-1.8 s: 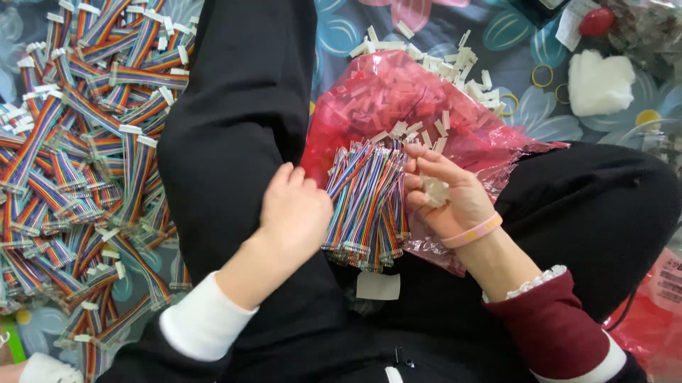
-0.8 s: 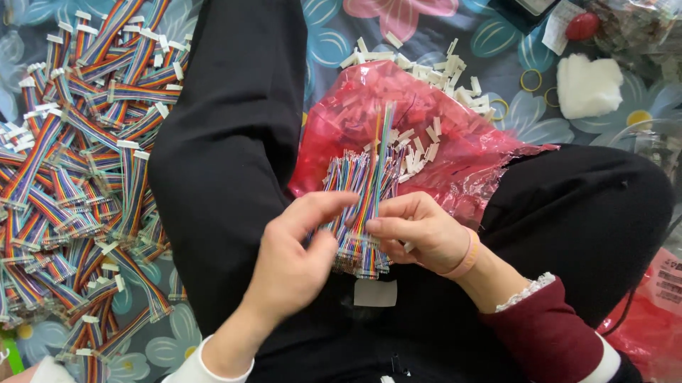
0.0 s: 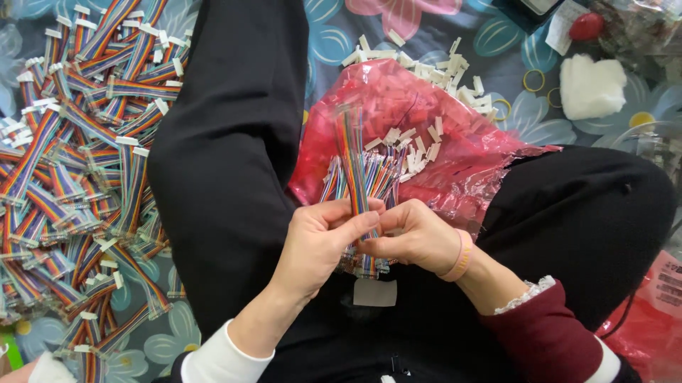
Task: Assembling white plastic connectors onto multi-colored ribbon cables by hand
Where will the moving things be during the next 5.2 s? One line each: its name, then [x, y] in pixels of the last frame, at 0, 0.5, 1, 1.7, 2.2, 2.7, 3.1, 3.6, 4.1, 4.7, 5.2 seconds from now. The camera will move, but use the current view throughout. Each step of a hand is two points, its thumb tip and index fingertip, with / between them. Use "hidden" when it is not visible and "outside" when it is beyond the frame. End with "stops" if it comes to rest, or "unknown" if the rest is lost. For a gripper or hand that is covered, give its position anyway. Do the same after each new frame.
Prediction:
rainbow ribbon cable: [355, 181] [336, 205] [353, 267] [357, 266] [354, 265] [355, 266] [354, 264] [353, 270] [354, 265] [346, 257] [335, 238]
handful of white plastic connectors: hidden hidden hidden hidden hidden hidden hidden hidden hidden [416, 226] [403, 210]
left hand: [382, 213]/[383, 204] [333, 148]/[344, 146] [389, 225]/[389, 228] [389, 226]/[390, 227] [387, 229]/[387, 232] [387, 231]/[387, 234] [385, 227]/[386, 228] [386, 230]/[387, 228] [387, 224]/[389, 225] [385, 215]/[390, 222] [363, 204]/[368, 204]
right hand: [362, 247]/[370, 250] [363, 236]/[367, 245] [382, 196]/[373, 204] [374, 200]/[366, 203] [378, 200]/[375, 212] [383, 202]/[384, 213] [378, 197]/[373, 213] [375, 200]/[366, 209] [370, 207]/[363, 208] [385, 189]/[376, 199] [395, 193]/[365, 173]

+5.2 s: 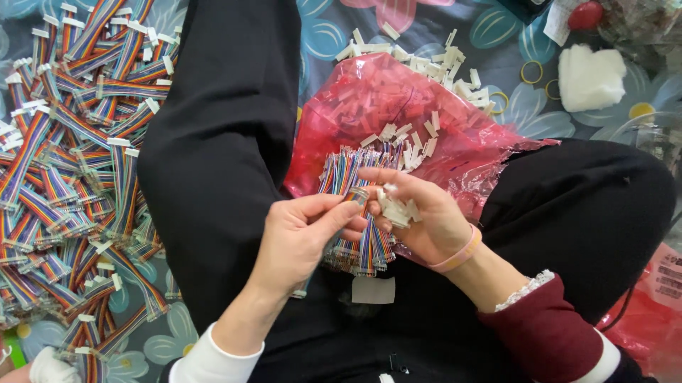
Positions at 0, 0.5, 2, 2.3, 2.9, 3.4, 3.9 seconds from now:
rainbow ribbon cable: [328, 240] [330, 260] [311, 248] [308, 249] [299, 247] stops
white plastic connector: hidden [393, 200] [379, 212] [377, 212] [372, 216] stops
handful of white plastic connectors: [399, 210] [403, 226] [423, 224] [421, 226] [416, 217] [410, 209] [411, 208]
left hand: [357, 205]/[362, 205] [369, 228]/[373, 228] [371, 234]/[368, 238] [370, 236]/[367, 241] [363, 232]/[363, 234] [359, 233]/[359, 238] [356, 227]/[357, 232]
right hand: [390, 193]/[360, 172] [372, 207]/[371, 196] [385, 213]/[376, 201] [384, 216]/[374, 202] [379, 219]/[370, 205] [375, 219]/[372, 206] [372, 220]/[370, 208]

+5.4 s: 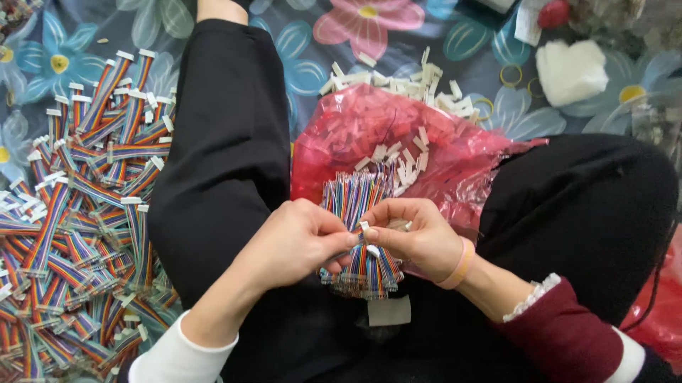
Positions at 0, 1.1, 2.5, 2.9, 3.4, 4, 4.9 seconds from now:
rainbow ribbon cable: [309, 261] [336, 230] [304, 242] [308, 249] [306, 231] [310, 239] hidden
white plastic connector: [364, 229] [373, 210] [364, 213] [365, 218] [371, 209] [371, 209] hidden
handful of white plastic connectors: [401, 226] hidden [401, 215] [400, 217] hidden hidden [417, 204]
left hand: [353, 243]/[356, 258] [351, 230]/[347, 245] [357, 226]/[359, 244] [356, 230]/[355, 242] [360, 230]/[349, 230] [371, 232]/[367, 230] [349, 255]/[331, 240]
right hand: [364, 233]/[363, 228] [375, 215]/[370, 211] [367, 219]/[365, 216] [366, 223]/[366, 221] [372, 211]/[370, 211] [372, 214]/[373, 216] [401, 169]/[387, 165]

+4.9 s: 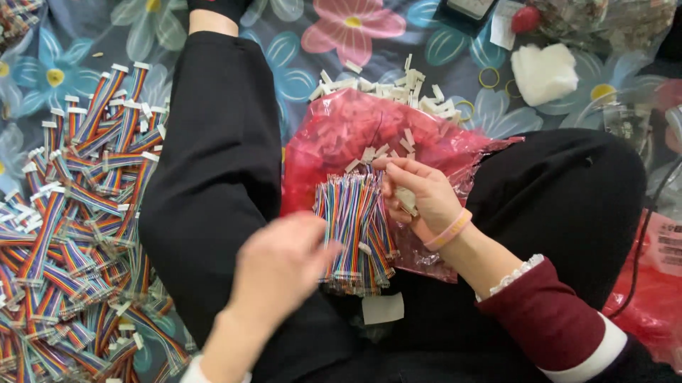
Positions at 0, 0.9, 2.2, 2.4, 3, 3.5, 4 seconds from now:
rainbow ribbon cable: hidden [333, 207] [339, 174] [358, 179] [349, 172] [318, 188] [299, 199]
handful of white plastic connectors: [405, 200] hidden [393, 243] [387, 238] [405, 245] hidden hidden
white plastic connector: [364, 248] hidden [364, 237] [362, 226] hidden hidden hidden
left hand: [342, 250]/[324, 237] [310, 229]/[310, 231] [311, 212]/[298, 198] [305, 213]/[292, 199] [365, 228]/[326, 182] [346, 203]/[351, 195] [271, 167]/[284, 156]
right hand: [388, 168]/[375, 165] [373, 264]/[374, 252] [373, 238]/[357, 234] [372, 238]/[342, 228] [363, 227]/[361, 238] [355, 247]/[369, 256] [359, 233]/[353, 232]

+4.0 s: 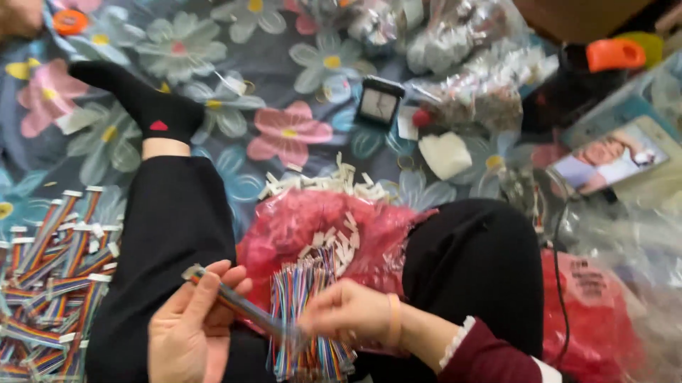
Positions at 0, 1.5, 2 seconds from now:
rainbow ribbon cable: [243, 306] [304, 353] [302, 364]
left hand: [213, 279]/[227, 265] [313, 312]/[324, 325] [313, 313]/[324, 325]
right hand: [305, 330]/[300, 329] [307, 299]/[308, 301] [312, 297]/[310, 298]

